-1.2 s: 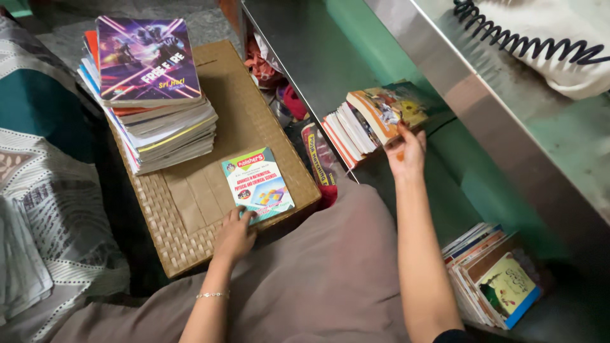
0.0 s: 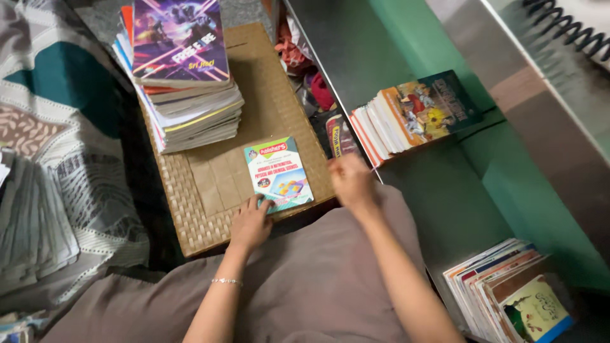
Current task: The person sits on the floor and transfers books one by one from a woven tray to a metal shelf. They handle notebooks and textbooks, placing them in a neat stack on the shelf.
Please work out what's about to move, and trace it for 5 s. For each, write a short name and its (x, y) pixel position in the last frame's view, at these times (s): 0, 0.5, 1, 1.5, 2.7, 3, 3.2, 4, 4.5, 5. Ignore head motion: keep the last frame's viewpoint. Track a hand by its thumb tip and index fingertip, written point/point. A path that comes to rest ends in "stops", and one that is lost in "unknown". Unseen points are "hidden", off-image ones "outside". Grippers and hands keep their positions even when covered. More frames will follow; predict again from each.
small teal and white science booklet: (278, 174) (278, 172) (280, 181) (290, 182) (431, 118) (426, 114) (426, 115) (424, 112) stops
left hand: (270, 223)/(272, 205) (276, 212)/(265, 189) (267, 208)/(260, 194) (264, 209)/(261, 197) (257, 199)/(257, 195) (267, 210)/(266, 203) (272, 218)/(272, 209) stops
right hand: (338, 168)/(337, 167) (301, 211)/(301, 186) (304, 194)/(312, 182) (311, 196)/(308, 188) (419, 145)/(451, 138) (410, 138)/(425, 127) (402, 143)/(427, 130) (401, 138)/(427, 124) stops

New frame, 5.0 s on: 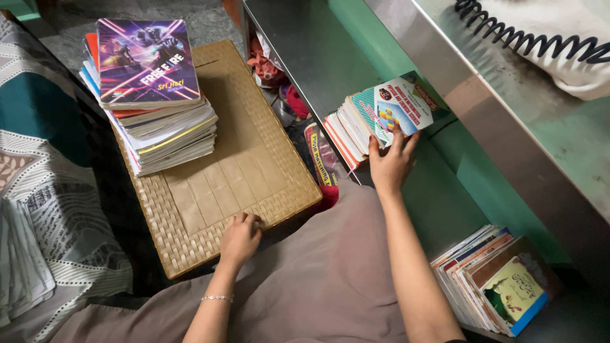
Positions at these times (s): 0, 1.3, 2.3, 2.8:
right hand: (372, 139)/(396, 123) (373, 138)/(399, 121) (370, 138)/(395, 125) (373, 147)/(404, 139)

